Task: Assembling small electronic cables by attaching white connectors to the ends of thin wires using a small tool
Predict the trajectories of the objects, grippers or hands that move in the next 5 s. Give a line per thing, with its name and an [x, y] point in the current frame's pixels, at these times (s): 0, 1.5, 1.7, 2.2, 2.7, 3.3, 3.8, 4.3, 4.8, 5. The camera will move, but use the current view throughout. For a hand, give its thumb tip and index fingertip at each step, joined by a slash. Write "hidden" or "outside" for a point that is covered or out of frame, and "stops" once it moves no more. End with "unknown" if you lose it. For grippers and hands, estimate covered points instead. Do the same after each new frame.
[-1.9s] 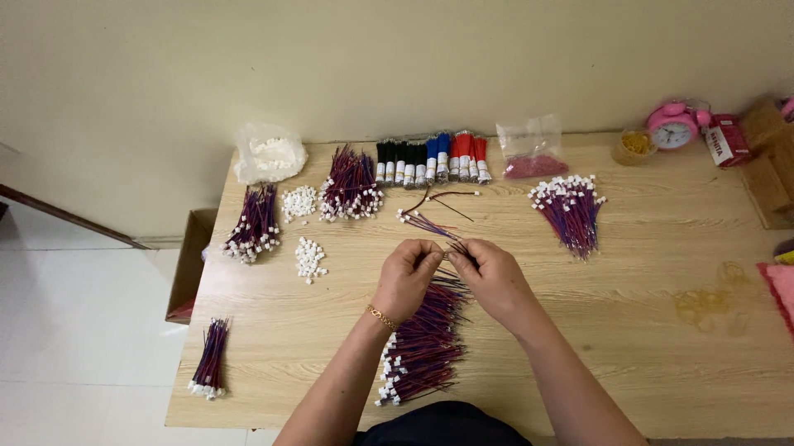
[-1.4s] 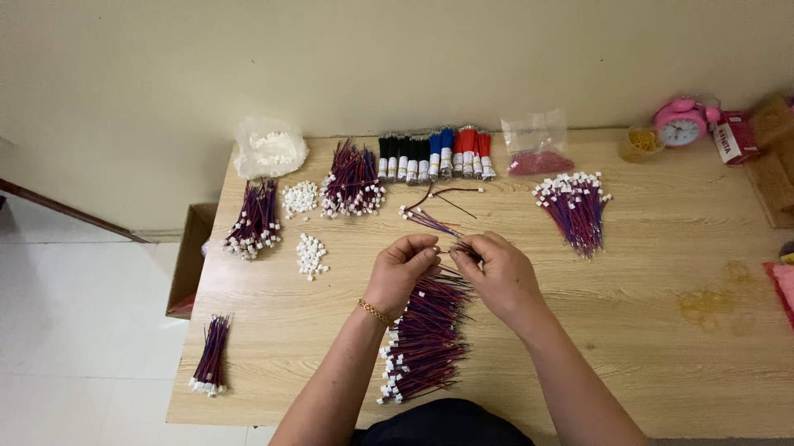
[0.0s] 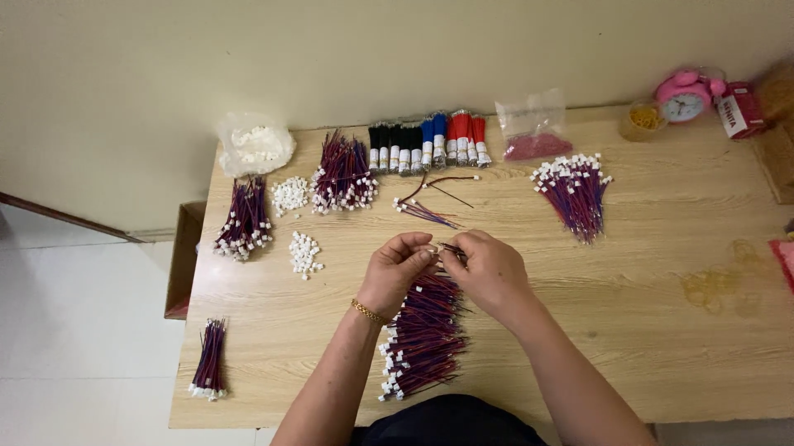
small bunch of black wires: [452, 250] [465, 231] [505, 206] [474, 221] [456, 232] [446, 254] [446, 248] [445, 245] [454, 244] [453, 244]
red-blue cable with white connector: hidden hidden hidden [422, 220] [427, 233] [426, 259] [426, 258] [427, 253] [433, 253] [434, 252]
left hand: [430, 254]/[429, 238] [426, 256]/[424, 245] [414, 255]/[415, 248] [401, 221]/[401, 216] [412, 234]/[413, 226] [417, 257]/[421, 247] [418, 257]/[422, 246] [417, 251]/[422, 242] [423, 251]/[427, 241] [423, 251]/[427, 241]
right hand: [444, 256]/[450, 254] [457, 233]/[458, 240] [500, 206]/[496, 209] [466, 224]/[465, 224] [443, 234]/[443, 232] [434, 264]/[442, 260] [437, 264]/[442, 258] [434, 254]/[439, 252] [440, 256]/[445, 257] [444, 254]/[447, 255]

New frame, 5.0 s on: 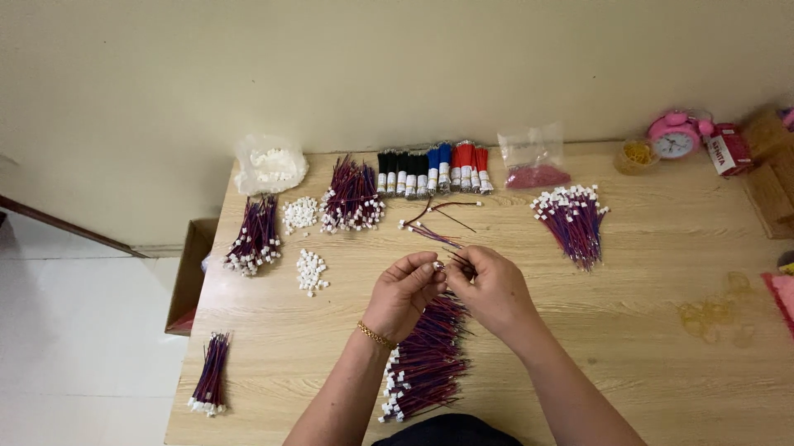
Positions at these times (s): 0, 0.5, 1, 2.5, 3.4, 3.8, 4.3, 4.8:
red-blue cable with white connector: hidden hidden hidden [448, 257] [445, 277] [440, 278] stops
right hand: [451, 270]/[454, 270] [446, 266]/[452, 268] [465, 254]/[459, 258] [453, 260]/[452, 266] [451, 279]/[451, 276] [454, 282]/[453, 281] [447, 282]/[450, 280] [441, 278]/[448, 278]

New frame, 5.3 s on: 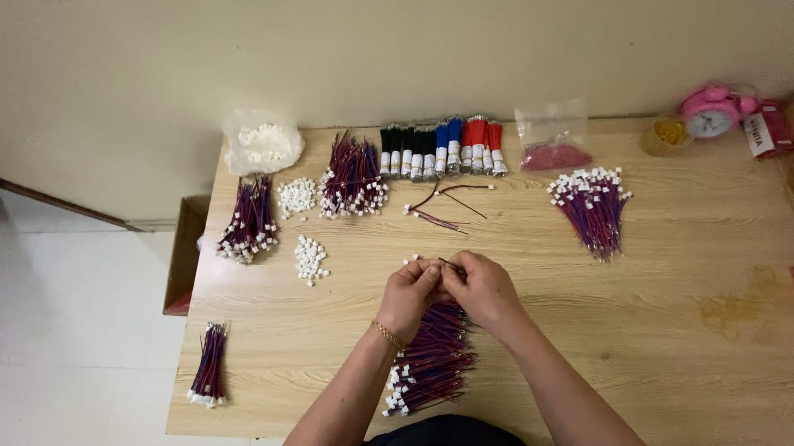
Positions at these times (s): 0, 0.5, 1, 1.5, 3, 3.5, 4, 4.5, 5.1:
small bunch of black wires: [450, 265] [483, 226] [482, 229] [485, 228] [474, 276] [478, 280] [466, 287] [466, 284] [494, 244]
curved red and black cable: [428, 198] [428, 198] [428, 198] [418, 185] stops
red-blue cable with white connector: hidden hidden [433, 219] [433, 219] [456, 273] [448, 276] [442, 279] [447, 278] [439, 264]
left hand: [437, 268]/[445, 265] [414, 229]/[413, 220] [409, 218]/[407, 216] [412, 201]/[414, 195] [452, 283]/[452, 278] [440, 283]/[444, 271] [435, 286]/[439, 268] [444, 286]/[445, 269] [421, 261]/[426, 256]
right hand: [444, 269]/[450, 270] [480, 232]/[478, 229] [481, 234]/[478, 229] [484, 231]/[483, 233] [459, 292]/[457, 286] [462, 288]/[463, 285] [453, 293]/[456, 290] [452, 293]/[458, 290] [486, 245]/[485, 244]

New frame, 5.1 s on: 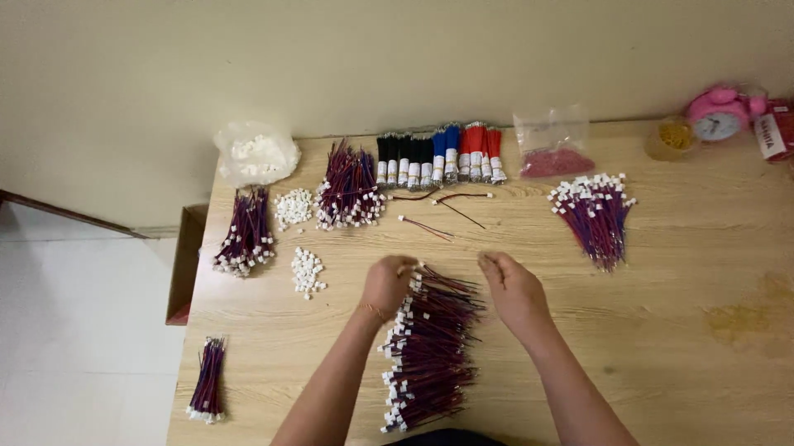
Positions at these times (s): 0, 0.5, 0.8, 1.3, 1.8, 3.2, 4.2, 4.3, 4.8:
large pile of wired connector cables: [429, 349] [429, 349] [429, 349] [429, 349] [429, 349] [431, 339] [432, 338] [435, 340] [439, 331]
small bunch of black wires: [490, 259] [475, 252] [456, 256] [440, 311] [451, 321] hidden hidden hidden hidden
red-blue cable with white connector: [426, 227] [431, 230] [440, 245] [432, 302] [442, 313] hidden hidden hidden hidden
left hand: [417, 274]/[423, 268] [407, 227]/[405, 223] [426, 252]/[425, 244] [420, 298]/[424, 287] [430, 308]/[436, 298] [426, 413]/[393, 352] [419, 422]/[396, 352] [420, 423]/[396, 353] [408, 407]/[395, 338]
right hand: [481, 261]/[481, 259] [477, 252]/[475, 256] [454, 263]/[455, 260] [440, 310]/[445, 313] [454, 322]/[461, 327] [431, 340]/[449, 281] [438, 305]/[452, 280] [435, 312]/[448, 302] [454, 298]/[456, 291]

